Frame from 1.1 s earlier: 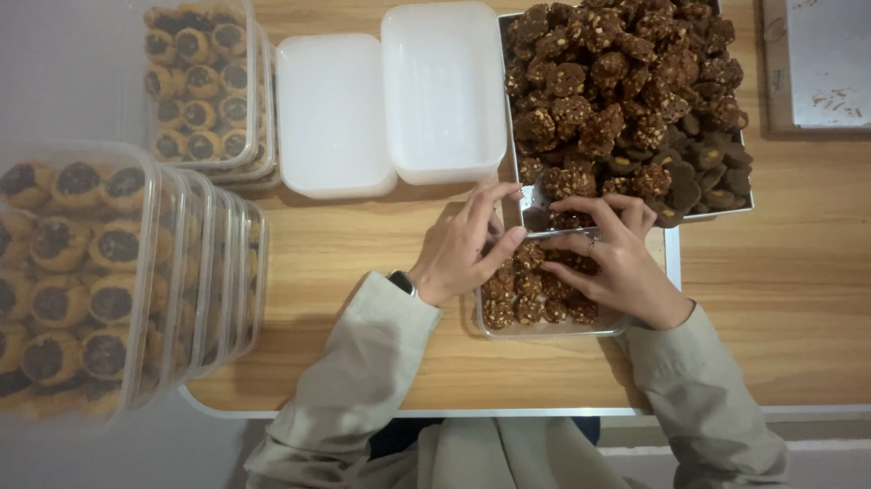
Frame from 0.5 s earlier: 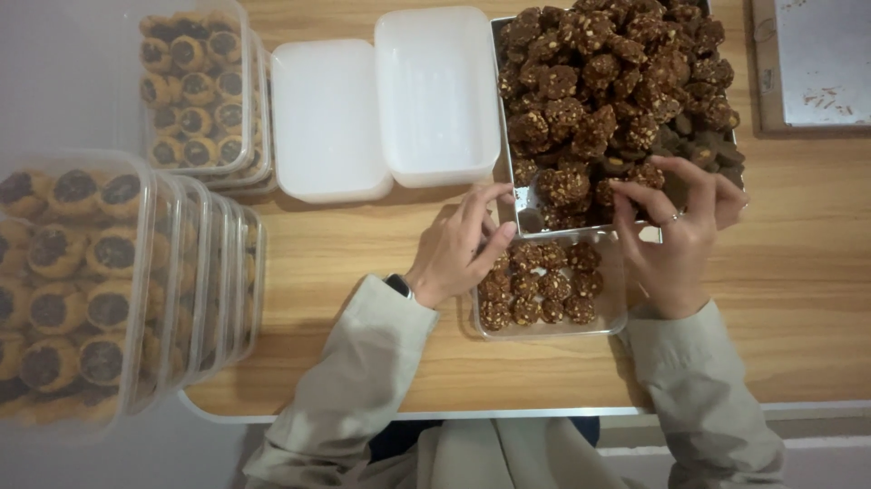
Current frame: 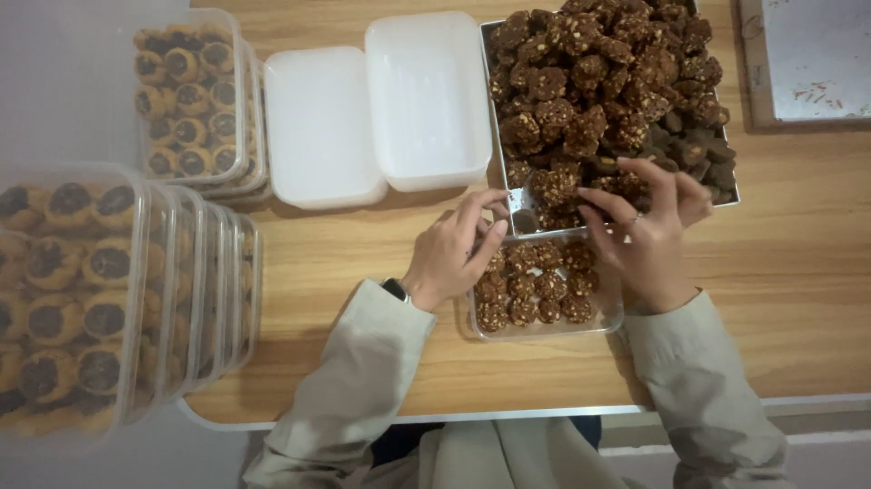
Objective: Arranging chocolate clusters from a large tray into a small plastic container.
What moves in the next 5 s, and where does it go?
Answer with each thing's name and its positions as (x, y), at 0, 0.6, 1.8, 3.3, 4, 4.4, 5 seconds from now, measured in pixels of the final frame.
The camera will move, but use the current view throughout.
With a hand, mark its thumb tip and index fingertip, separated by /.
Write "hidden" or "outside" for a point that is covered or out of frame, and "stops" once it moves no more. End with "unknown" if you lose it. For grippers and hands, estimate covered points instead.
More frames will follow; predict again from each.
nutty chocolate cluster: (554, 186) (551, 189) (600, 199) (626, 195) (626, 195) (626, 195) (646, 173)
right hand: (585, 200)/(587, 193) (561, 206)/(575, 173) (577, 196)/(612, 203) (616, 146)/(650, 133) (650, 149)/(662, 144) (676, 156)/(678, 147) (645, 168)/(682, 157)

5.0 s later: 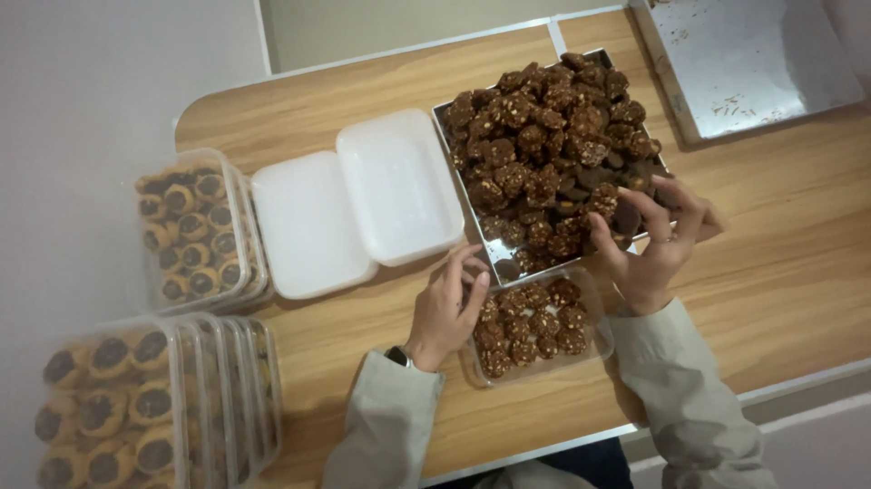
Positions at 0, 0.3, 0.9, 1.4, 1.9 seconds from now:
nutty chocolate cluster: (603, 200) (572, 214) (561, 217) stops
right hand: (596, 205)/(624, 191) (563, 220)/(586, 209) (552, 228)/(570, 210) (548, 225)/(578, 208) (545, 233)/(575, 211)

